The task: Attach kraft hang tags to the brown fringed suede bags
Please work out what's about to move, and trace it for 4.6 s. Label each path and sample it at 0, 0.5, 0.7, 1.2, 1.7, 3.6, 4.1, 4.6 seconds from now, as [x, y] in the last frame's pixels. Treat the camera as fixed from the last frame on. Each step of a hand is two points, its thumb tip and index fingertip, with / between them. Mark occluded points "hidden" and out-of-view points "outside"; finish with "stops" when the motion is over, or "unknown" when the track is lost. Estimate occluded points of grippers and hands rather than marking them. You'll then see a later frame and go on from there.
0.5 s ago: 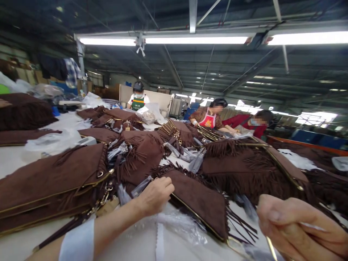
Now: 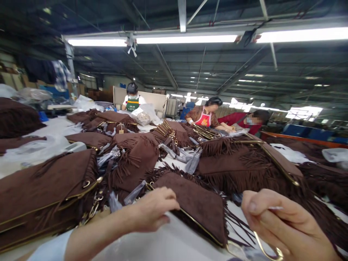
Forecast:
brown fringed suede bag: [195, 204] [190, 200] [189, 203] [184, 191] [184, 191] [185, 193] [184, 190] [188, 196]
plastic-wrapped strap with gold clasp: [268, 248] [249, 246] [244, 246] [236, 245] [238, 248] outside [212, 239] [221, 235]
left hand: [164, 224]/[176, 218] [173, 179]/[170, 182] [170, 180]/[167, 182] [189, 206]/[192, 205] [198, 207]/[206, 204] unknown

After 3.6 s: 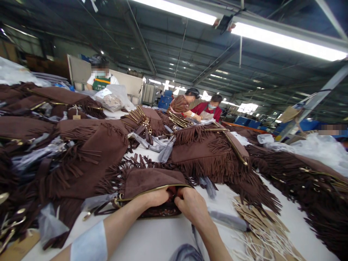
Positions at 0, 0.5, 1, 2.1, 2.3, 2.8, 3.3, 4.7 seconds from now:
brown fringed suede bag: [155, 186] [152, 186] [157, 191] [151, 195] [152, 191] [141, 186] stops
plastic-wrapped strap with gold clasp: [190, 250] [179, 233] [188, 230] [185, 241] [180, 254] [178, 229] [179, 226] [173, 215]
right hand: [181, 199]/[177, 201] [177, 186]/[173, 192] [172, 187]/[173, 196] [168, 198]/[168, 203] [168, 193]/[170, 197] [189, 172]/[179, 166] [183, 180]/[181, 158] [180, 179]/[177, 181]

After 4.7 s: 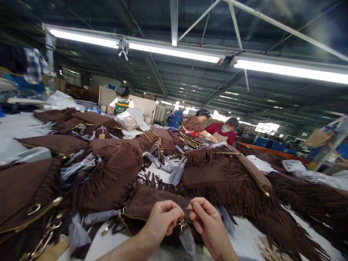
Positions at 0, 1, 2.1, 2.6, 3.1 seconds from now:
brown fringed suede bag: [155, 204] [155, 204] [160, 231] [170, 237] [170, 243]
left hand: [184, 209]/[180, 218] [178, 214]/[176, 222] [158, 201]/[156, 206] outside/[157, 258] [134, 251]/[144, 235]
right hand: [193, 203]/[190, 205] [180, 213]/[179, 221] unknown

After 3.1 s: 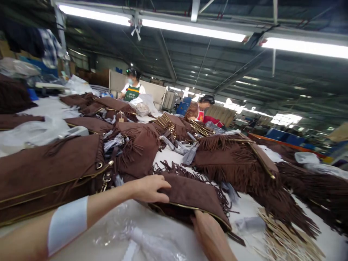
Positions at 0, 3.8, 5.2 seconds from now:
brown fringed suede bag: [190, 197] [188, 185] [188, 185]
left hand: [165, 199]/[170, 191] [183, 186]/[184, 189] [173, 206]/[171, 210]

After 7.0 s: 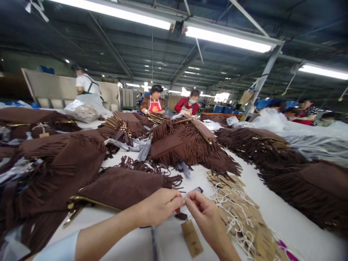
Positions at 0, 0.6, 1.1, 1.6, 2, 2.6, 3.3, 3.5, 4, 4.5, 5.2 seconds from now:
kraft hang tag with white string: [192, 239] [198, 237] [195, 247] [193, 247] [194, 247] [192, 251] [186, 239] [178, 226] [178, 222] [179, 222] [174, 230]
left hand: [183, 202]/[180, 211] [175, 205]/[170, 208] [168, 196]/[163, 198] [167, 194]/[161, 196] [167, 197]/[162, 199] [164, 211]/[165, 205] [151, 193]/[161, 184] [159, 191]/[169, 181] [164, 210]/[164, 210] [166, 205]/[166, 208] [161, 199]/[160, 197]
right hand: [184, 197]/[186, 208] [181, 201]/[182, 211] [172, 217]/[174, 225] [168, 205]/[169, 214] [166, 207]/[169, 216] [165, 211]/[169, 219] [173, 214]/[170, 210] [166, 203]/[165, 208] [165, 195]/[166, 201] [164, 196]/[165, 201] [174, 204]/[176, 208]

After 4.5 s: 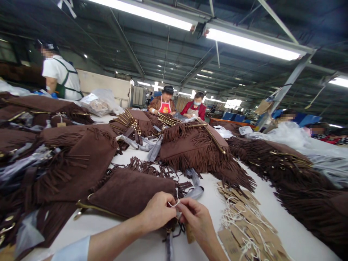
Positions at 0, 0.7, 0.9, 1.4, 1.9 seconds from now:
kraft hang tag with white string: [190, 233] [185, 242] [184, 238] [183, 217] [173, 194]
left hand: [176, 212]/[176, 215] [173, 205]/[171, 203] [172, 205]/[169, 201] [176, 219]/[183, 215] [176, 197]/[173, 187]
right hand: [176, 203]/[175, 207] [185, 213]/[186, 217] [188, 250]/[188, 237] [187, 215]/[185, 213] [191, 204]/[184, 207]

